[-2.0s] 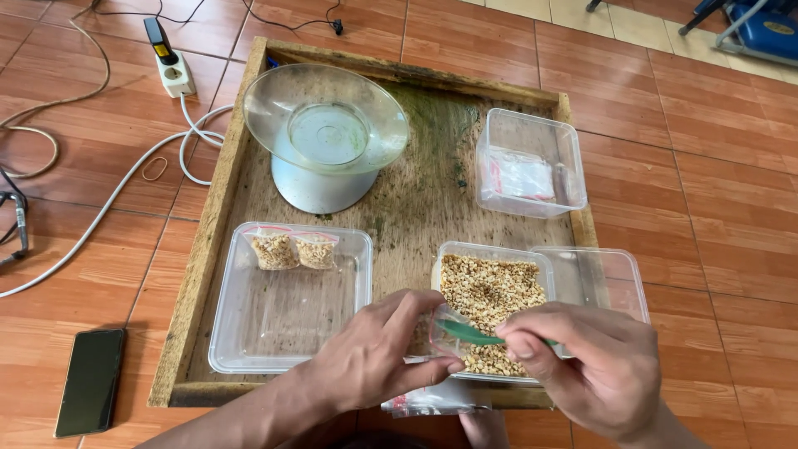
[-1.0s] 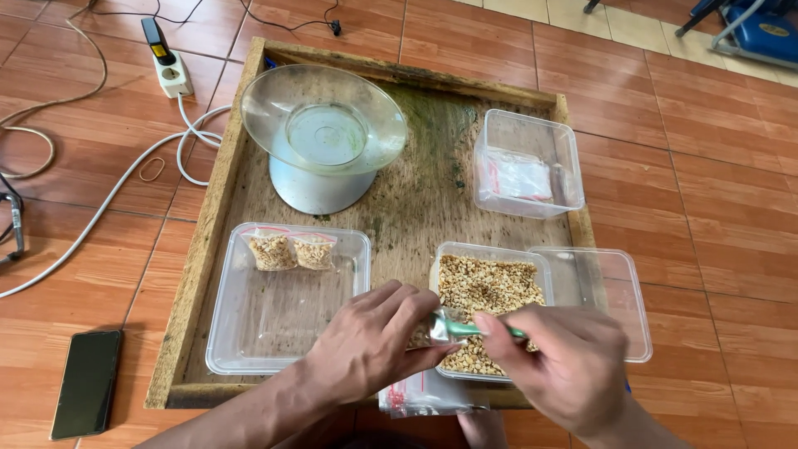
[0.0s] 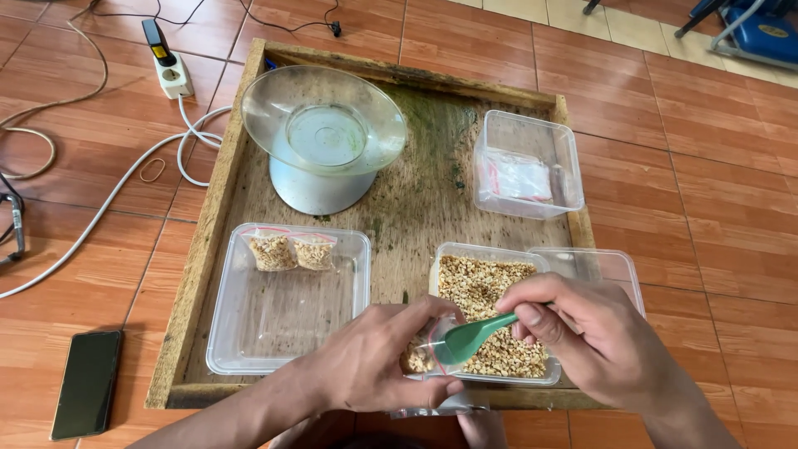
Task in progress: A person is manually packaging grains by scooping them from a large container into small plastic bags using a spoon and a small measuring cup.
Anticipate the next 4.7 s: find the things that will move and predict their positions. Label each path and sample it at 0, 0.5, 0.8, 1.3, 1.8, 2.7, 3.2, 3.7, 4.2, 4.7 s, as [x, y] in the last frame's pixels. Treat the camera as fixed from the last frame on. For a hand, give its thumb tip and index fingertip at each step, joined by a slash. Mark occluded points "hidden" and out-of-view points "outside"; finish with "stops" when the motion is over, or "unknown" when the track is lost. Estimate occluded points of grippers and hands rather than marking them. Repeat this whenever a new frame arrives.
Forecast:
green plastic spoon: [484, 329] [476, 351] [476, 366] [558, 288] [509, 284] [525, 277] [531, 266] [522, 276] [507, 289] [514, 281]
small clear zip bag of grains: [426, 350] [432, 365] [434, 377] [423, 347] [420, 322] [431, 327] [394, 349] [414, 337] [432, 331] [428, 337]
left hand: [453, 386]/[457, 319] [452, 402]/[461, 348] [445, 417]/[459, 376] [443, 374]/[441, 331] [445, 350]/[429, 302] [454, 355]/[435, 306] [433, 370]/[417, 316] [440, 365]/[429, 305] [456, 354]/[434, 311] [450, 364]/[441, 316]
right hand: [518, 322]/[501, 315] [506, 351]/[493, 352] [498, 368]/[488, 369] [584, 282]/[574, 266] [515, 269]/[508, 278] [551, 250]/[533, 263] [554, 262]/[542, 258] [532, 248]/[522, 262] [539, 267]/[518, 276] [555, 262]/[532, 266]

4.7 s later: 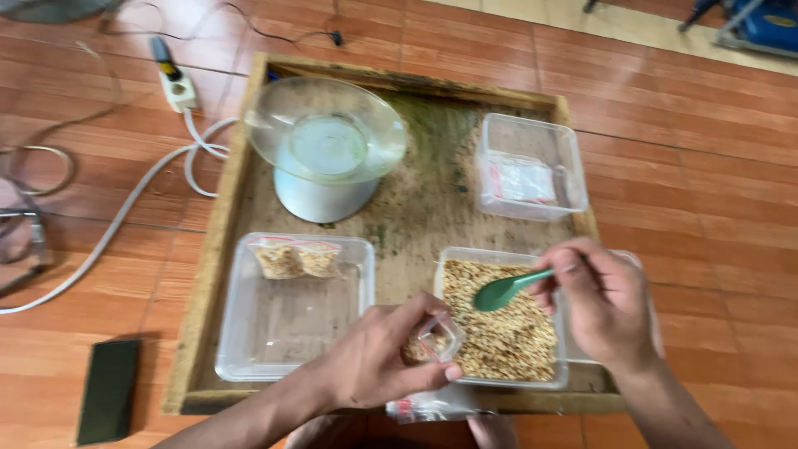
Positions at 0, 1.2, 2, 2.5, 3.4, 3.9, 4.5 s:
green plastic spoon: [515, 284] [505, 296] [514, 284] [536, 273] [531, 265] [517, 282] [526, 277]
small clear zip bag of grains: [430, 342] [430, 332] [401, 320] [430, 330] [413, 321] [409, 316] [430, 329]
left hand: [452, 368]/[443, 321] [456, 357]/[433, 318] [423, 348]/[417, 289] [449, 355]/[437, 304] [433, 337]/[428, 300] [426, 338]/[425, 293] [449, 355]/[432, 304]
right hand: [555, 265]/[533, 269] [540, 285]/[518, 289] [522, 263]/[516, 273] [560, 241]/[545, 258] [545, 250]/[533, 250] [524, 260]/[516, 271] [559, 242]/[541, 255]

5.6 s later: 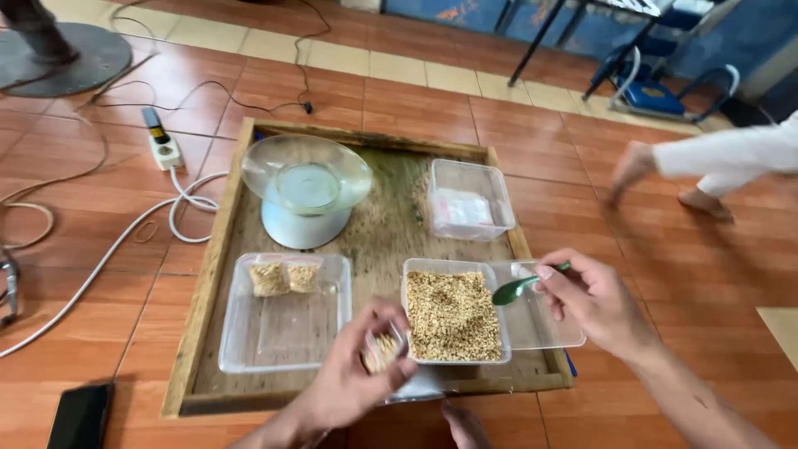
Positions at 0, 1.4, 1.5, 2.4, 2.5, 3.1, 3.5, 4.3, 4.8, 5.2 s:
green plastic spoon: [525, 283] [513, 312] [521, 329] [484, 382] [496, 377] [551, 337] [549, 325] [530, 336] [528, 339] [551, 334]
small clear zip bag of grains: [383, 348] outside outside [519, 319] [497, 312] [472, 350] [458, 341] stops
left hand: [412, 364]/[406, 330] outside/[128, 433] outside [519, 355]/[530, 298] [491, 335]/[503, 295] [487, 365]/[473, 329] [473, 352]/[464, 325] [465, 352]/[452, 318] [473, 358]/[457, 326] [471, 355]/[456, 324]
right hand: [546, 276]/[535, 275] [534, 307]/[513, 305] [539, 308]/[521, 319] [507, 372]/[493, 370] [519, 357]/[509, 368] [579, 319]/[560, 328] [587, 330]/[571, 325] [551, 321]/[534, 329] [560, 329]/[542, 333] [578, 327]/[565, 330]

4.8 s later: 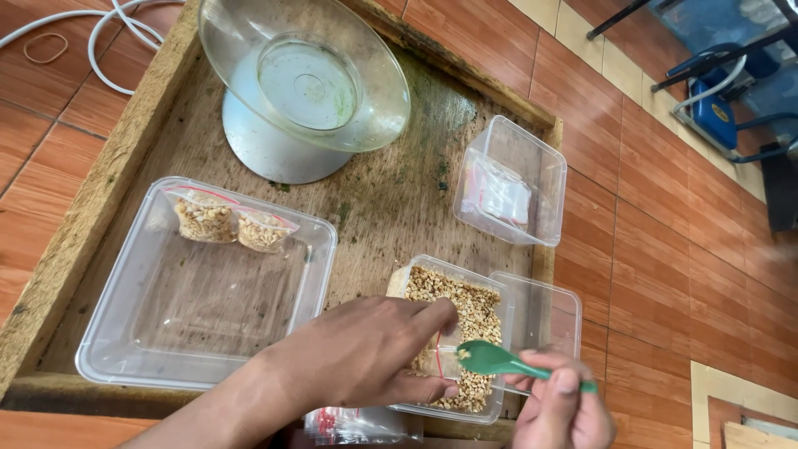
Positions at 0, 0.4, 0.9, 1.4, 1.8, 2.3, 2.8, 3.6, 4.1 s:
green plastic spoon: [514, 365] [530, 353] [499, 345] [518, 362] [505, 365] [493, 339] [519, 353] [503, 348] [510, 348]
small clear zip bag of grains: [434, 354] [435, 359] [426, 360] [425, 358] [426, 360] [421, 353] [419, 354] [417, 338] [424, 339]
left hand: [447, 388]/[436, 328] [449, 394]/[438, 331] [430, 389]/[427, 333] [440, 388]/[430, 331] [436, 391]/[428, 335] [434, 384]/[423, 330] [433, 388]/[424, 333] [443, 379]/[431, 315] [440, 378]/[425, 314]
right hand: [564, 376]/[533, 365] [570, 363]/[548, 352] [524, 344]/[507, 340] [556, 365]/[530, 357] [546, 381]/[521, 366] [516, 346]/[499, 334] [552, 353]/[525, 346] [529, 362]/[512, 350] [536, 353]/[515, 344]

